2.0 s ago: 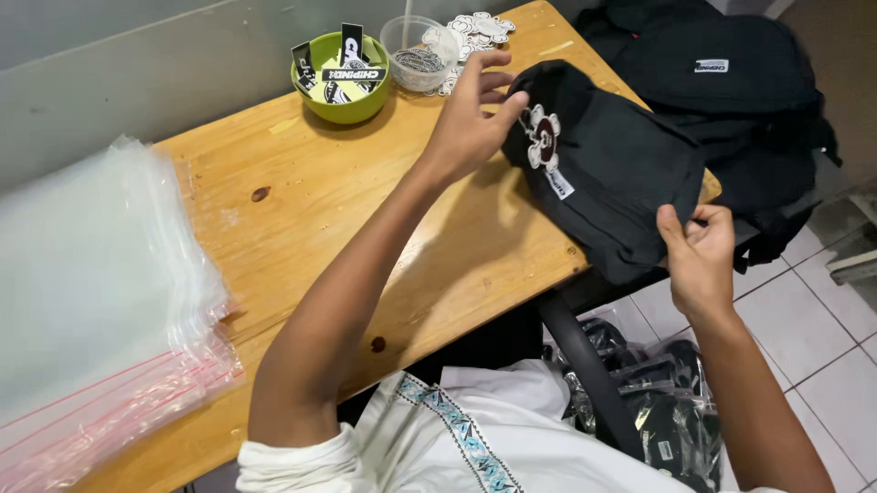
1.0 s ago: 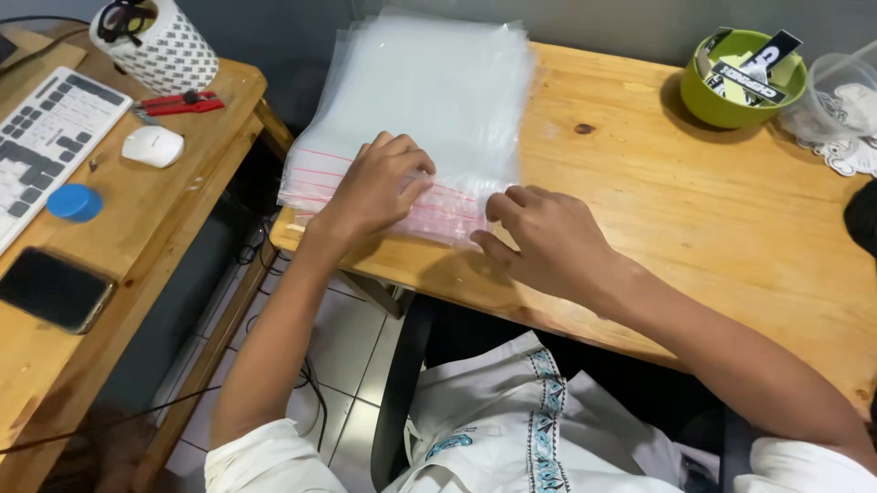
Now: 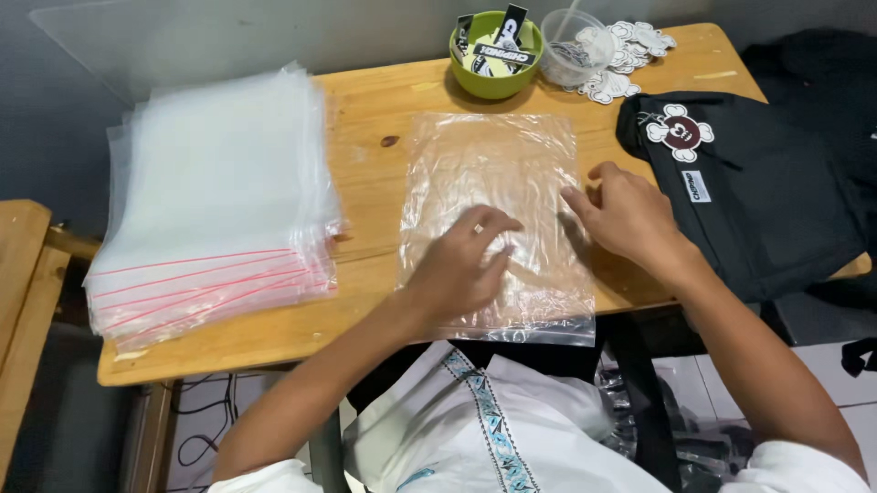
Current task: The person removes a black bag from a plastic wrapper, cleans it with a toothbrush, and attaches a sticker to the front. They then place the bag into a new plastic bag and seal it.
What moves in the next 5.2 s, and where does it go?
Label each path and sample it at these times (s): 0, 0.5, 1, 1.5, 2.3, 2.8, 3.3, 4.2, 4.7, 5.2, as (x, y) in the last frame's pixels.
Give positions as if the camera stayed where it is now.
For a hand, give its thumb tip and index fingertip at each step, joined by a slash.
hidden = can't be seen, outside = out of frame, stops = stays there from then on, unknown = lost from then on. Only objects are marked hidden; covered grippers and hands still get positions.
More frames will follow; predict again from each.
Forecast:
clear plastic zip bag: (496, 226) (502, 208) (505, 158) (499, 155) (497, 155) (506, 159) stops
left hand: (506, 251)/(522, 228) (434, 193)/(441, 179) (455, 177)/(458, 156) (487, 268)/(484, 263) (489, 245)/(478, 234) (437, 253)/(439, 238) (434, 260)/(431, 242) (660, 157)/(634, 143) (684, 108)/(621, 109) (698, 116)/(649, 125)
right hand: (565, 194)/(593, 183) (576, 155)/(588, 149) (568, 111)/(596, 88) (547, 244)/(550, 230) (564, 225)/(555, 212) (574, 240)/(591, 209) (614, 236)/(622, 211) (796, 173)/(847, 150) (792, 183)/(839, 173) (822, 166)/(856, 163)

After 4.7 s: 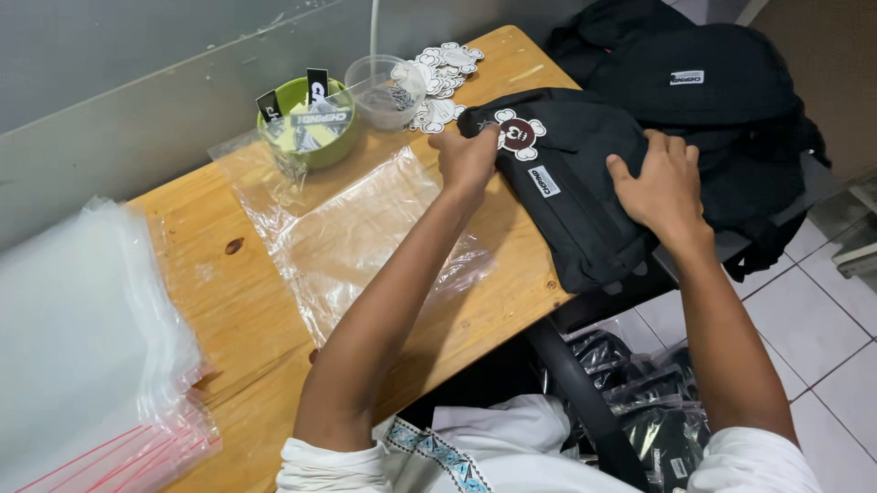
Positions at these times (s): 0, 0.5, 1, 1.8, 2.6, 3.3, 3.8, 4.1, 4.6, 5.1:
small black pouch with skull tag: (582, 181) (584, 181) (589, 175) (404, 309) (478, 351) (481, 393) (482, 360) (463, 359) (438, 350) (422, 360)
clear plastic zip bag: (349, 226) (349, 226) (349, 226) (349, 226) (327, 245) (334, 232) (332, 243) (325, 232) (319, 231) (315, 219)
left hand: (496, 128)/(449, 138) (511, 131)/(481, 143) (509, 115)/(477, 100) (356, 280)/(349, 289) (390, 354)/(389, 330) (349, 319)/(341, 336) (342, 307)/(342, 324) (359, 308)/(353, 311) (374, 308)/(370, 311) (369, 341)/(323, 314)
right hand: (616, 160)/(650, 136) (631, 139)/(657, 126) (646, 131)/(648, 131) (425, 277)/(408, 226) (494, 329)/(477, 287) (500, 370)/(475, 316) (497, 334)/(488, 282) (482, 337)/(477, 285) (445, 323)/(445, 260) (451, 268)/(445, 220)

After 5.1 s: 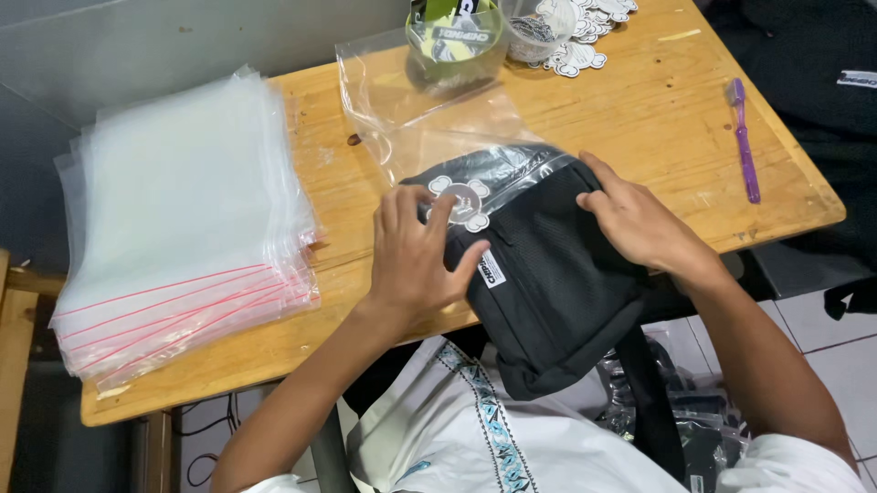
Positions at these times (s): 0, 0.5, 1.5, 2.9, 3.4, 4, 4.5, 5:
small black pouch with skull tag: (537, 267) (525, 264) (491, 239) (466, 195) (464, 191) (464, 178) stops
clear plastic zip bag: (449, 123) (454, 136) (452, 151) (463, 192) (464, 194) (465, 184) (471, 188) (471, 188)
left hand: (483, 242)/(451, 204) (468, 256)/(431, 248) (474, 369)/(443, 254) (438, 320)/(418, 285) (424, 310)/(412, 295) (479, 284)/(475, 227) (461, 93)/(454, 77) (466, 131)/(466, 110)
right hand: (584, 191)/(580, 151) (585, 209)/(591, 200) (569, 328)/(565, 197) (545, 260)/(551, 241) (567, 282)/(556, 239) (511, 267)/(494, 212) (486, 39)/(490, 30) (484, 25)/(487, 14)

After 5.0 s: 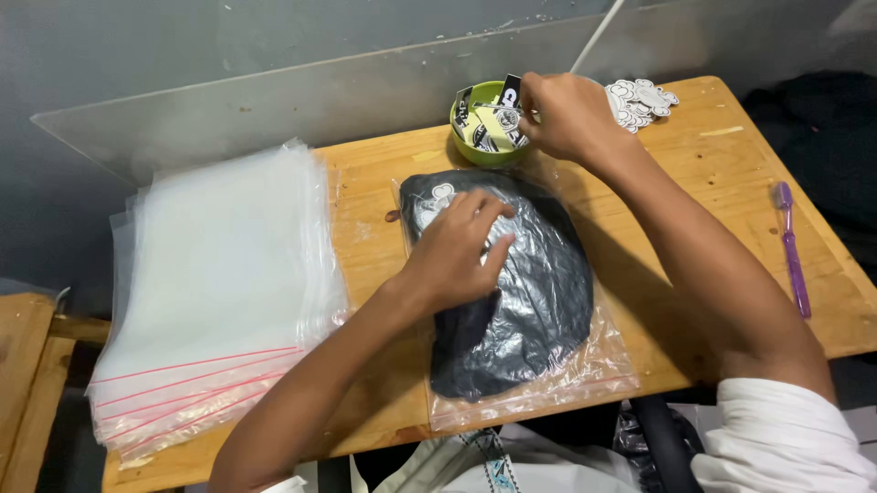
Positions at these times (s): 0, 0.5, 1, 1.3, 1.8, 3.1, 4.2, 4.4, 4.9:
clear plastic zip bag: (511, 290) (511, 301) (514, 315) (511, 308) (504, 296) (514, 281) stops
black rectangular CHPMNK sticker: (521, 120) (625, 411) (528, 424) (512, 311) (504, 274) (511, 270) stops
left hand: (510, 237)/(511, 215) (505, 408)/(498, 392) (502, 389)/(495, 395) (511, 404)/(504, 404) (507, 410)/(508, 389) (494, 387)/(490, 373) (504, 391)/(509, 361) stops
right hand: (529, 119)/(533, 110) (633, 397)/(641, 389) (527, 461)/(524, 420) (496, 386)/(501, 326) (505, 387)/(510, 317) (648, 356)/(655, 369) (619, 360)/(629, 365) stops

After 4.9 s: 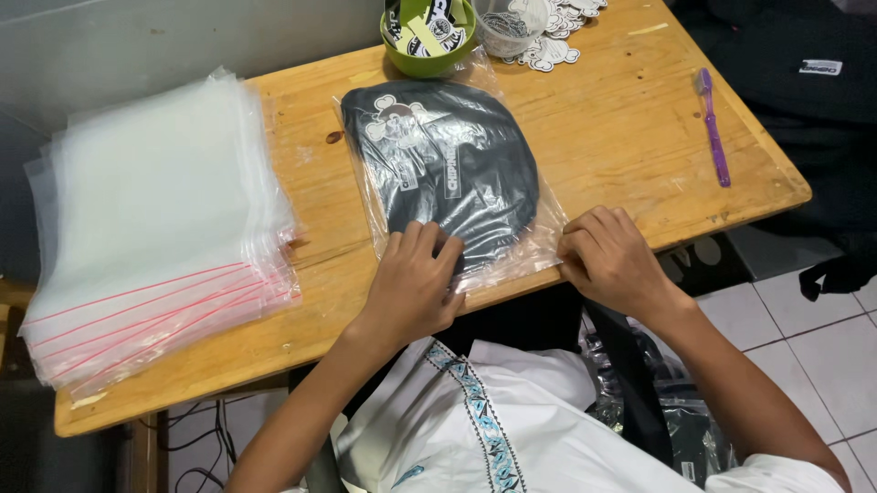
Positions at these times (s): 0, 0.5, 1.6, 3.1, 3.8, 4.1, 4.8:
left hand: (456, 291)/(452, 256) (459, 291)/(455, 256) (457, 289)/(454, 259) (443, 289)/(426, 264) stops
right hand: (557, 247)/(566, 248) (550, 248)/(553, 251) (525, 254)/(533, 254) (509, 261)/(517, 265) (495, 264)/(503, 268) (495, 264)/(499, 270) (472, 268)/(479, 273)

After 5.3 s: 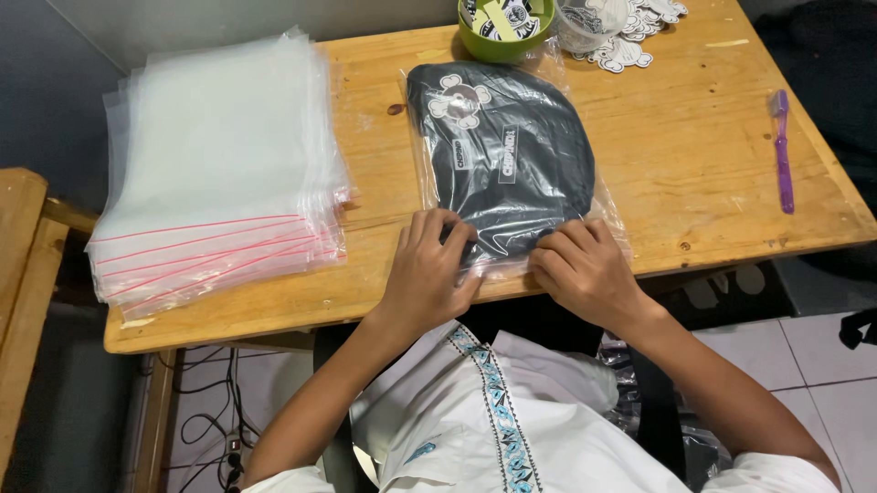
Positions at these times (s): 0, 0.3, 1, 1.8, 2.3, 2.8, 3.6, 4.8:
small black pouch with skull tag: (506, 156) (505, 156) (505, 157) (503, 157) (504, 157) (504, 157) (504, 157) (470, 183)
clear plastic zip bag: (508, 164) (508, 165) (509, 165) (508, 165) (508, 165) (508, 165) (509, 165) (471, 197)
black rectangular CHPMNK sticker: (508, 155) (509, 155) (509, 156) (507, 157) (508, 157) (508, 157) (507, 158) (474, 187)
left hand: (478, 267)/(469, 241) (481, 271)/(471, 241) (482, 268)/(472, 241) (473, 275)/(472, 246) (471, 288)/(475, 246) (465, 296)/(476, 244) (454, 300)/(478, 245) (492, 283)/(493, 239)
right hand: (529, 254)/(538, 258) (522, 255)/(533, 257) (512, 258)/(522, 259) (502, 258)/(509, 265) (493, 259)/(502, 265) (486, 261)/(494, 267) (475, 263)/(488, 269) (479, 113)/(486, 81)

